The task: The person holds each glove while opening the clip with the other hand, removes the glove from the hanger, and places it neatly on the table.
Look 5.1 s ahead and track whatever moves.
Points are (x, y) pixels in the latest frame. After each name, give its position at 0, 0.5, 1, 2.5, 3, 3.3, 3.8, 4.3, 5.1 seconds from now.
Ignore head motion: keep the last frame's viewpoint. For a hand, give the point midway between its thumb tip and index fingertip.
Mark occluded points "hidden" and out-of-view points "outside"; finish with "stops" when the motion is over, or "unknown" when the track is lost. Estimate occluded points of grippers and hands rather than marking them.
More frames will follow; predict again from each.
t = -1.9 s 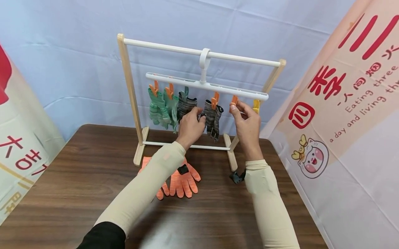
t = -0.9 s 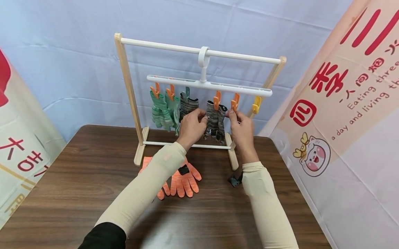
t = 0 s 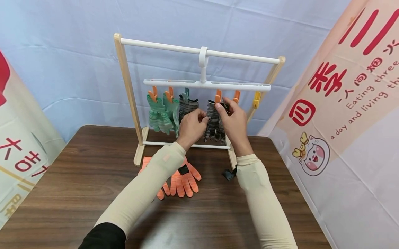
grey striped glove: (213, 122) (214, 122) (216, 123) (212, 133) (216, 145) (219, 152) (222, 161) (218, 170) (216, 174)
left hand: (212, 117) (214, 116) (216, 116) (211, 126) (215, 136) (218, 144) (221, 153) (219, 159) (213, 162)

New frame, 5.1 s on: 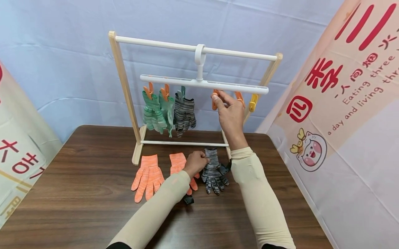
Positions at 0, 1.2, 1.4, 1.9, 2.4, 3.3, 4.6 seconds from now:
left hand: (211, 160) (210, 162) (209, 162) (200, 145) (188, 127) (190, 114) (191, 116)
right hand: (219, 93) (219, 93) (219, 93) (219, 93) (219, 94) (222, 98) (197, 99)

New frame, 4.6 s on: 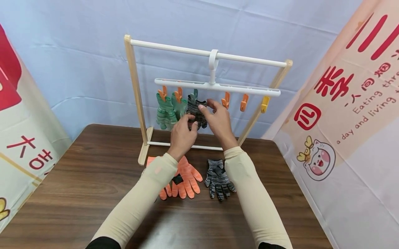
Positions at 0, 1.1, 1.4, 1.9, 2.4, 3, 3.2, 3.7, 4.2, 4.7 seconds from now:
grey striped glove: (197, 111) (197, 117) (197, 119) (197, 123) (197, 130) (184, 140) (174, 144) (157, 147) (141, 150) (131, 147)
left hand: (201, 119) (197, 117) (195, 113) (197, 113) (198, 118) (186, 129) (176, 131) (159, 135) (141, 137) (131, 133)
right hand: (207, 102) (197, 96) (198, 95) (200, 95) stops

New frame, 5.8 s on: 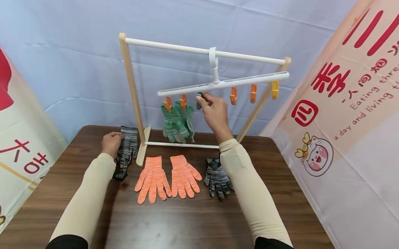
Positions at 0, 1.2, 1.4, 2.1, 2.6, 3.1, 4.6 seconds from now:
left hand: (127, 133) (127, 136) (126, 136) (124, 140) (122, 143) (126, 135) (183, 119)

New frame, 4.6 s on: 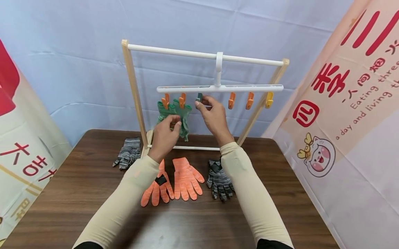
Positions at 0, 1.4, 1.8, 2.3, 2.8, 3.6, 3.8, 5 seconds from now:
green glove: (183, 118) (184, 117) (184, 114) (182, 115) (182, 120) (184, 126) (184, 126) (168, 138)
left hand: (186, 120) (190, 115) (189, 115) (190, 115) (187, 114) (183, 113) (185, 115) (167, 121)
right hand: (202, 100) (194, 111) (192, 106) (189, 97) (186, 94) (187, 97) (187, 97) (191, 98)

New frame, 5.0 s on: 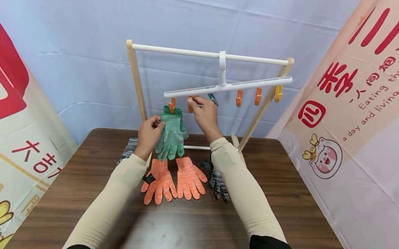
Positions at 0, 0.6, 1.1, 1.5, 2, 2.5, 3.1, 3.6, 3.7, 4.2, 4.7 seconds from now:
green glove: (171, 137) (159, 139) (155, 140) (151, 142) (145, 143) (138, 146) (132, 147) (128, 146) (127, 146) (120, 148) (112, 147)
white hanger with clips: (223, 87) (224, 86) (226, 86) (227, 86) (228, 86) (229, 85) stops
left hand: (170, 121) (158, 122) (154, 124) (151, 125) (144, 126) (137, 127) (130, 129) (125, 128) (124, 128) (119, 129) (109, 128)
right hand: (193, 98) (195, 98) (196, 99) (197, 99) (199, 100) (200, 100) stops

